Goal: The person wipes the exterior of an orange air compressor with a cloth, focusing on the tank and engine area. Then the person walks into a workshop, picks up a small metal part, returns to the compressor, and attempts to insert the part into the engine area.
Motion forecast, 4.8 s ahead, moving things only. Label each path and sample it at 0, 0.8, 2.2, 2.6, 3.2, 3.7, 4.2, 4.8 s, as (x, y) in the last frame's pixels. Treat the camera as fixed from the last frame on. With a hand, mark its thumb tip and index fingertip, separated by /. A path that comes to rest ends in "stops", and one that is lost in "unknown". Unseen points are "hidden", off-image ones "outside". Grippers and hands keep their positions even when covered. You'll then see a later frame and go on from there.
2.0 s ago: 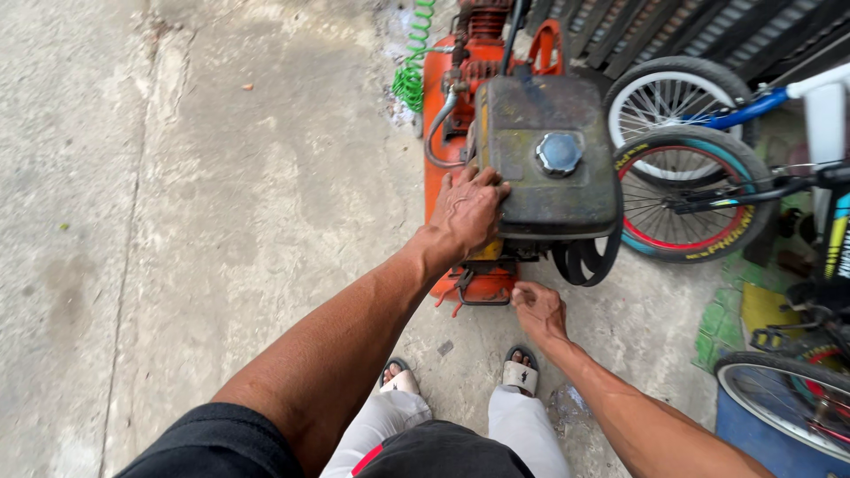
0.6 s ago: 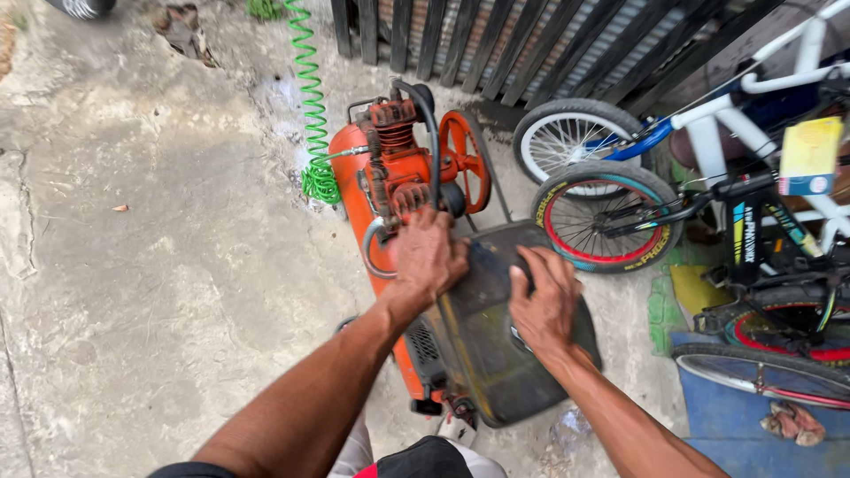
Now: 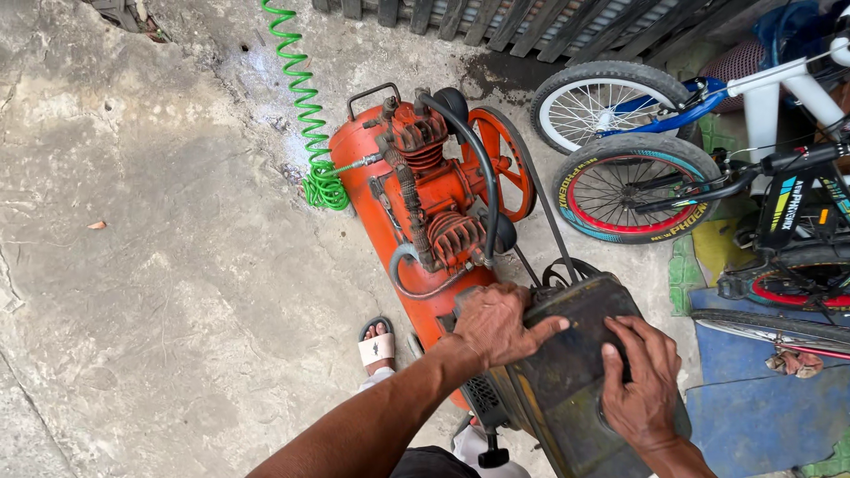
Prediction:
black starter cord handle: (493, 457) (493, 457) (493, 457) (496, 455) outside outside outside (488, 434)
left hand: (568, 326)/(519, 310) (595, 321)/(546, 297) (643, 378)/(602, 323) (662, 395)/(616, 331) (677, 464)/(660, 401) (616, 397)/(598, 361) (630, 292)/(598, 261) (621, 244)/(597, 267)
right hand: (606, 348)/(609, 322) (609, 353)/(612, 328) outside/(479, 451) (482, 463)/(484, 456) outside outside outside (467, 451)/(473, 439)

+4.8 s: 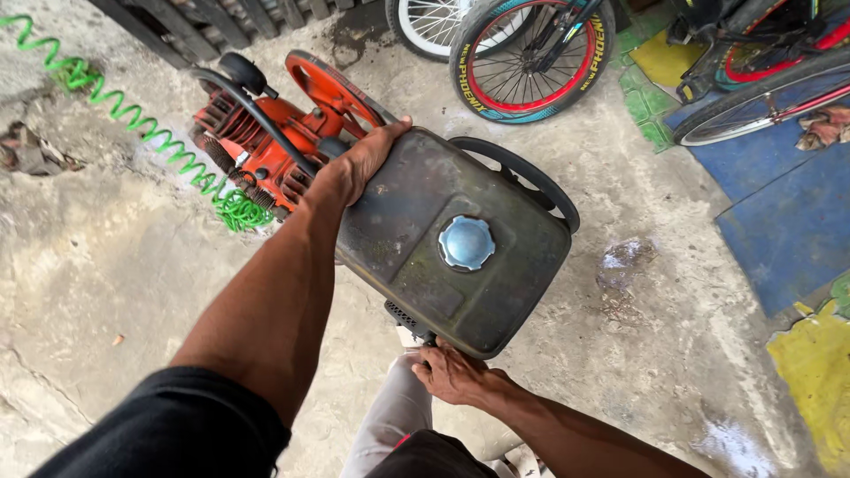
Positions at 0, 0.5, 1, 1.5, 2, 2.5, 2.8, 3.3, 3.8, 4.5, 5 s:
black starter cord handle: (429, 348) (431, 350) (438, 364) (438, 360) (434, 352) (459, 387) (509, 472) (439, 350) (442, 368) (447, 395) (441, 362)
left hand: (403, 119)/(416, 151) (381, 168)/(383, 178) (378, 176)/(382, 201) (380, 171)/(388, 197) (409, 147)/(428, 177) (402, 101)/(412, 130) (424, 99)/(425, 124) (399, 113)/(414, 142) (408, 103)/(417, 136) stops
right hand: (416, 371)/(424, 360) (422, 375)/(436, 368) (427, 377)/(440, 369) (427, 376)/(439, 369) (430, 374)/(443, 368) (446, 389)/(442, 389) (512, 465)/(508, 472) (421, 368)/(421, 364) outside (443, 405)/(454, 409) (437, 381)/(447, 385)

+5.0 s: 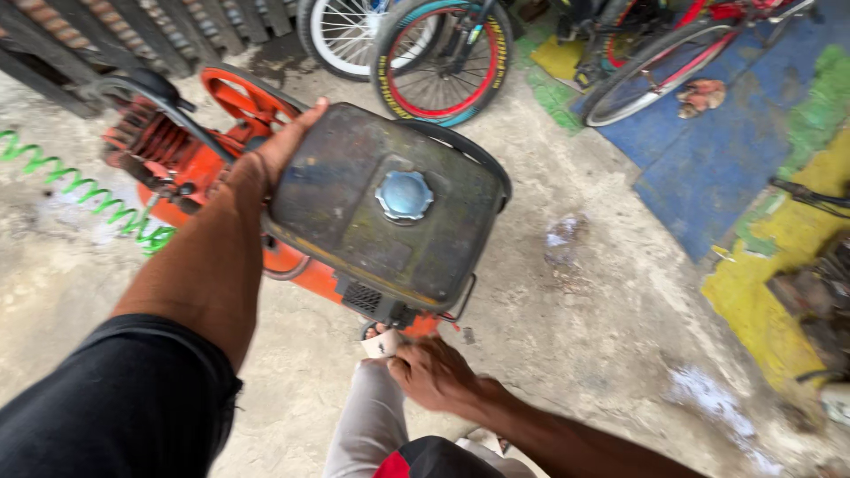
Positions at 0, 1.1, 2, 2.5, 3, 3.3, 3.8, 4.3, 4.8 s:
silver-blue fuel cap: (404, 195) (404, 195) (404, 195) (404, 195) (404, 195) (404, 195) (404, 195) (399, 174) (393, 168)
black starter cord handle: (401, 347) hidden (396, 335) (392, 336) (385, 328) (412, 338) (479, 371) (399, 327) (395, 312)
left hand: (322, 99)/(340, 136) (317, 104)/(345, 150) (301, 149)/(295, 199) (304, 156)/(300, 202) (298, 111)/(318, 161) (312, 85)/(334, 132) (399, 161)/(359, 131) (420, 203)/(386, 148) (420, 189)/(366, 154)
right hand: (400, 366)/(411, 369) (544, 410)/(561, 426) (394, 352)/(412, 348) (391, 357)/(412, 354) (383, 351)/(401, 348) (398, 356)/(414, 358) (456, 374)/(466, 369) (419, 334)/(416, 318) (401, 214)/(406, 150)

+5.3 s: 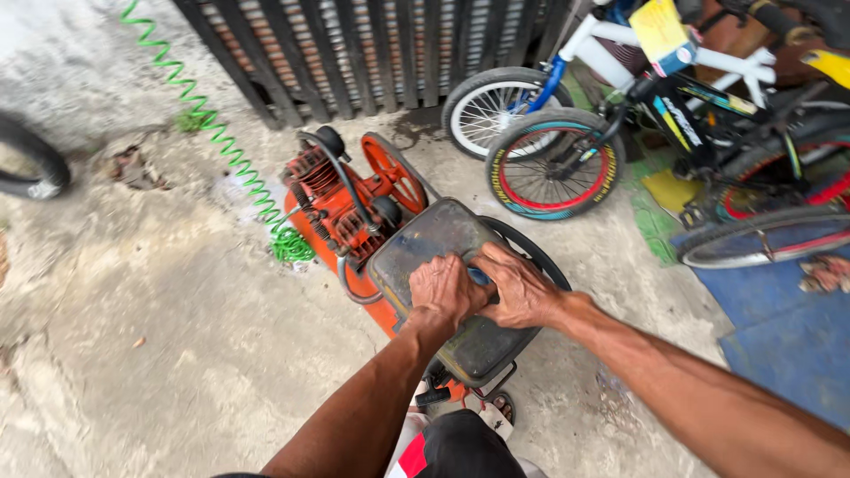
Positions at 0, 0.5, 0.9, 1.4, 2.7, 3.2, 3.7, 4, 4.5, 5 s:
silver-blue fuel cap: (477, 274) (469, 243) (452, 256) stops
small cylindrical mesh fuel strainer: hidden (486, 289) (486, 289) (483, 293) (483, 296) (502, 252) (503, 244) (500, 245) (496, 255) (475, 292)
left hand: (492, 283)/(456, 278) (467, 266)/(447, 283) (483, 290)/(456, 287) (474, 296)/(454, 281) (476, 292)/(456, 282) (444, 248)/(419, 241) stops
right hand: (480, 308)/(475, 266) (483, 271)/(466, 231) (498, 289)/(485, 270) (497, 318)/(501, 317) (506, 300)/(493, 299) (520, 259)/(516, 248) (518, 257)/(515, 244) (514, 256)/(512, 244) (512, 266)/(508, 256) (493, 300)/(478, 293)

